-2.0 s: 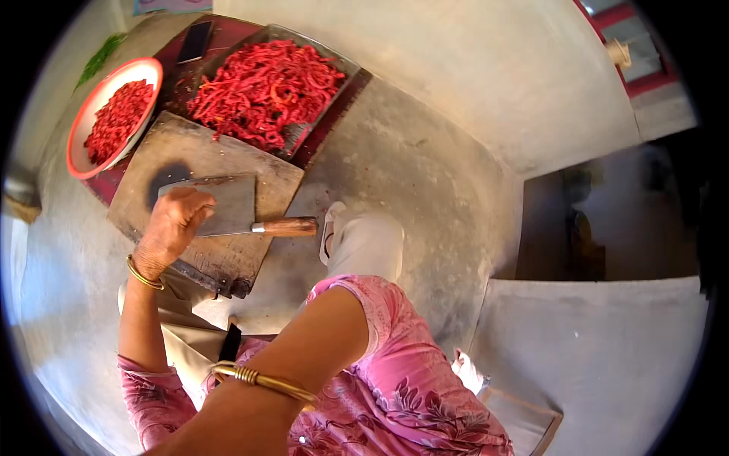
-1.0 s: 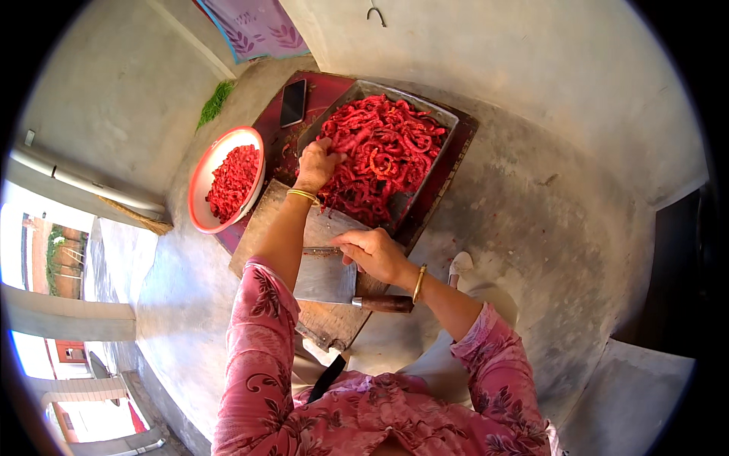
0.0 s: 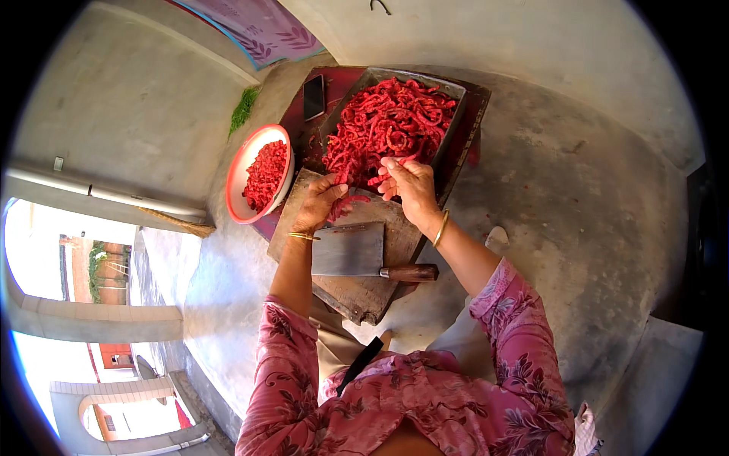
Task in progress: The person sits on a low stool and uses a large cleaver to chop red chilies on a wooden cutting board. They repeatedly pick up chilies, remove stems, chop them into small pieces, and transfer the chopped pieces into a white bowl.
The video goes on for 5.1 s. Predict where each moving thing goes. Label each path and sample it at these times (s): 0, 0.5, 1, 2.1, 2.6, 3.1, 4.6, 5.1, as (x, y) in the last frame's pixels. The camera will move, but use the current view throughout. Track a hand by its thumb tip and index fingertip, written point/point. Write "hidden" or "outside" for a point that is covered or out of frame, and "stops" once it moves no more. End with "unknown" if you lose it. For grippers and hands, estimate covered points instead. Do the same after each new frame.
bunch of red chilies: (343, 205) (369, 203) (372, 209) (368, 219) (365, 217) (380, 195) (376, 217) (379, 217)
left hand: (347, 186)/(353, 184) (365, 195)/(374, 172) (321, 136)/(323, 133) (326, 95)/(307, 90) (303, 96)/(294, 100) (327, 158)/(319, 166) (367, 211)/(366, 207) (344, 182)/(346, 180)
right hand: (385, 163)/(379, 165) (361, 192)/(363, 198) (365, 204)/(365, 212) (364, 221)/(364, 227) (364, 216)/(361, 218) (376, 188)/(372, 192) (369, 208)/(369, 214) (371, 206)/(368, 214)

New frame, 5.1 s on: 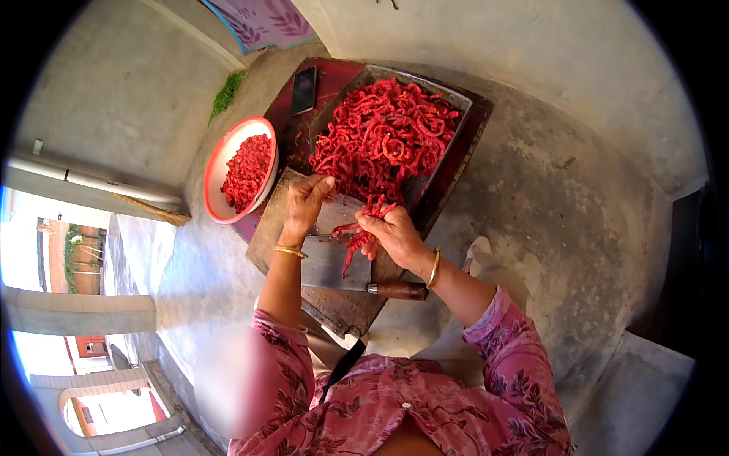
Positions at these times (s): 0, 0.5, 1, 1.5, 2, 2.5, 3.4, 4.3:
bunch of red chilies: (368, 228) (369, 220) (368, 222) (370, 223) (371, 220) (374, 216) (373, 206) (367, 214)
left hand: (331, 186)/(333, 183) (327, 161)/(328, 158) (352, 224)/(360, 216) (377, 154)/(382, 145) (355, 216)/(364, 199) (367, 160)/(373, 144) (344, 131)/(349, 127) (318, 193)/(323, 185)
right hand: (360, 216)/(357, 223) (363, 209)/(362, 215) (362, 208)/(358, 209) (360, 216)/(361, 218) (365, 206)/(364, 204) (366, 201)/(366, 203) (368, 194)/(368, 192) (363, 202)/(364, 201)

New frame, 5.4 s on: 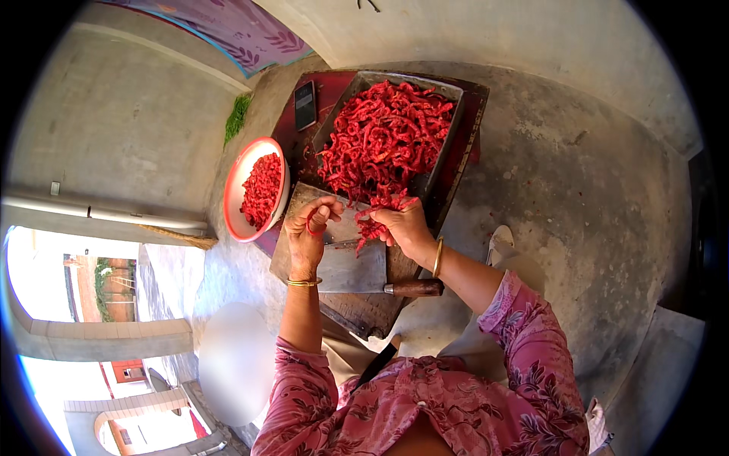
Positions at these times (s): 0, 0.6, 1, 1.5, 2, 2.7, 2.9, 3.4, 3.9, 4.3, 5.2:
bunch of red chilies: (377, 218) (375, 225) (371, 227) (359, 241) (372, 231) (384, 219) (383, 220) (374, 237) (375, 243) (372, 245) (377, 219)
left hand: (330, 209)/(338, 201) (358, 218)/(363, 214) (355, 239)/(352, 242) (356, 249)/(356, 252) (375, 179)/(389, 171) (342, 185)/(344, 178) (347, 210)/(357, 203) (354, 225)/(359, 222) (407, 174)/(397, 158) (390, 159)/(385, 152) (324, 187)/(329, 178)
right hand: (372, 211)/(371, 209) (370, 212)/(372, 211) (361, 224)/(361, 223) (364, 248)/(366, 238) (365, 233)/(374, 228) (374, 207)/(376, 205) (374, 207)/(376, 207) (365, 233)/(361, 225) (361, 247)/(364, 242) (358, 250)/(364, 246) (372, 204)/(371, 202)

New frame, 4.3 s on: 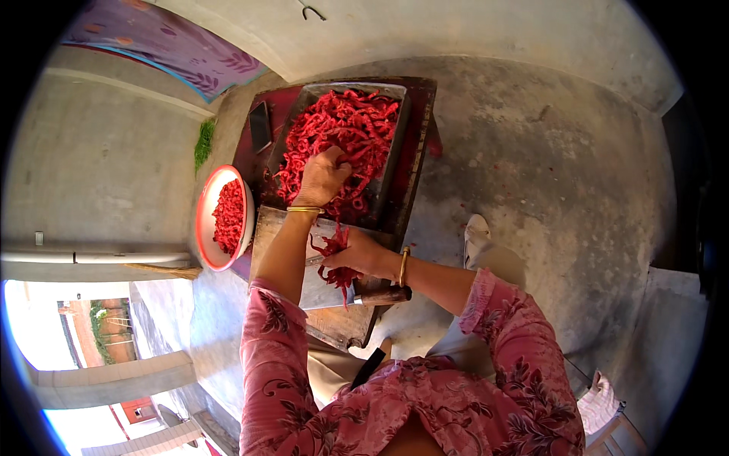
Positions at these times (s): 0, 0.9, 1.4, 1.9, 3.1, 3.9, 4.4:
bunch of red chilies: (338, 258) (339, 231) (335, 231) (339, 233) (340, 237) (341, 243) (347, 229)
left hand: (347, 168)/(341, 161) (285, 206)/(289, 197) (312, 231)/(319, 218) (294, 222)/(299, 211) (306, 235)/(310, 226) (330, 240)/(330, 240) (322, 195)/(320, 190)
right hand: (325, 264)/(330, 260) (331, 217)/(330, 215) (329, 222)/(329, 216) (333, 220)/(335, 217) (330, 228)/(328, 223) (329, 237)/(327, 235) (343, 219)/(341, 215)

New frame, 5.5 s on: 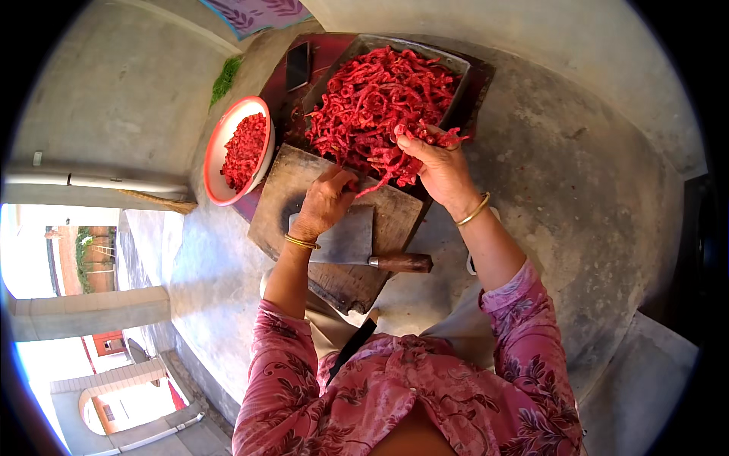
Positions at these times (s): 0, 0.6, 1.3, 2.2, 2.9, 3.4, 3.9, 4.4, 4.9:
cleaver with wooden handle: (355, 243) (355, 243) (355, 243) (342, 245) (366, 256) (357, 234) (363, 231) (354, 220) (331, 228)
bunch of red chilies: (412, 152) (376, 177) (370, 174) (270, 228) (300, 205) (307, 205) (337, 220) (343, 223) (343, 226)
left hand: (348, 192)/(354, 179) (356, 166)/(359, 160) (380, 194)/(369, 160) (277, 231)/(275, 220) (307, 211)/(294, 197) (310, 213)/(301, 198) (341, 229)/(332, 217) (341, 232)/(341, 220) (338, 231)/(340, 221)
right hand: (403, 142)/(401, 129) (368, 169)/(367, 169) (368, 166)/(360, 171) (383, 253)/(372, 236) (427, 287)/(408, 265) (401, 273)/(395, 243) (409, 257)/(412, 249) (401, 249)/(395, 235) (391, 253)/(362, 224)

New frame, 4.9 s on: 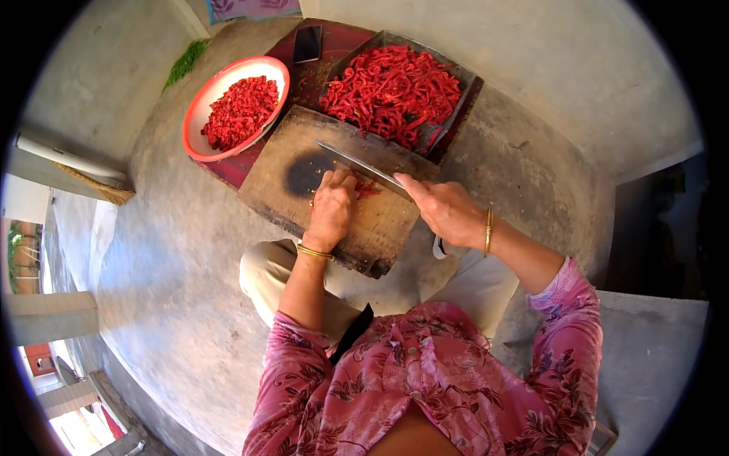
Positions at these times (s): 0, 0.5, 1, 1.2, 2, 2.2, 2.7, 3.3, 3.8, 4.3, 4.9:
cleaver with wooden handle: (376, 174) (366, 181) (367, 163) (378, 178) (376, 183) (380, 189) (374, 173) (369, 193) (344, 164) (372, 197) (348, 175)
bunch of red chilies: (359, 188) (358, 191) (361, 190) (357, 187) (357, 189) (359, 188) (358, 189) (355, 201) (352, 201) (351, 210) (346, 204)
left hand: (353, 193)/(356, 183) (353, 193)/(362, 178) (358, 194)/(358, 183) (356, 194)/(356, 187) (359, 197)/(358, 190) (359, 198)/(359, 196) (358, 203)/(359, 191) (354, 206)/(359, 196) (353, 211)/(357, 196) (351, 210)/(354, 200) (356, 216)/(358, 203)
right hand: (424, 205)/(402, 176) (426, 212)/(397, 180) (409, 191)/(389, 161) (418, 206)/(403, 172) (415, 216)/(402, 185) (419, 225)/(405, 188) (412, 212)/(397, 176) (419, 228)/(399, 194) (383, 191)/(368, 163) (423, 233)/(406, 205) (389, 202)/(371, 169)

